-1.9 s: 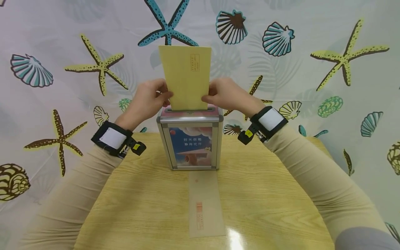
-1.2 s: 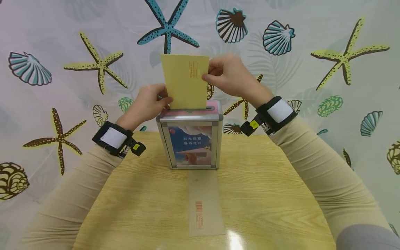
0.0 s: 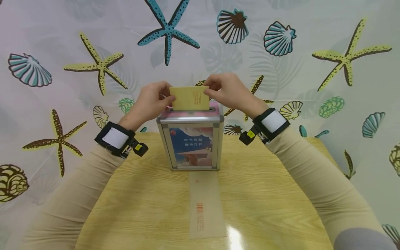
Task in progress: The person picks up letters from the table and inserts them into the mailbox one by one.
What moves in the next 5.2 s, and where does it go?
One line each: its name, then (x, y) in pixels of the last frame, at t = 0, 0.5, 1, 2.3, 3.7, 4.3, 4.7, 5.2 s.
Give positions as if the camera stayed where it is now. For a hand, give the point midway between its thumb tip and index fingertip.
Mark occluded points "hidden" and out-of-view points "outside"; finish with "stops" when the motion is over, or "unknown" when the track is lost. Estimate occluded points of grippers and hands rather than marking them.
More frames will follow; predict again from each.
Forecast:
brown paper envelope: (206, 201) (206, 201) (206, 201) (206, 201) (207, 206) (208, 208) stops
left hand: (177, 98) (179, 100) (181, 107) (190, 164) (195, 187) (194, 182) (190, 184) (193, 179)
right hand: (205, 93) (204, 100) (203, 106) (223, 157) (218, 196) (218, 199) stops

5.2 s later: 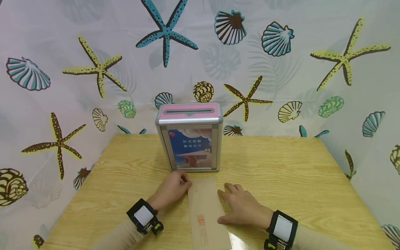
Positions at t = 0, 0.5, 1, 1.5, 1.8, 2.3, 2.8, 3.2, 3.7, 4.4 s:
brown paper envelope: (207, 211) (206, 202) (201, 179) (211, 142) (216, 127) (213, 83) (192, 73) (185, 60) (182, 76) (186, 92)
left hand: (192, 180) (191, 169) (181, 153) (189, 151) (193, 152) (184, 118) (181, 96) (179, 80) (175, 66) (180, 88)
right hand: (218, 201) (219, 200) (220, 199) (220, 175) (221, 163) (217, 138) (209, 104) (205, 103) (205, 111) (205, 89)

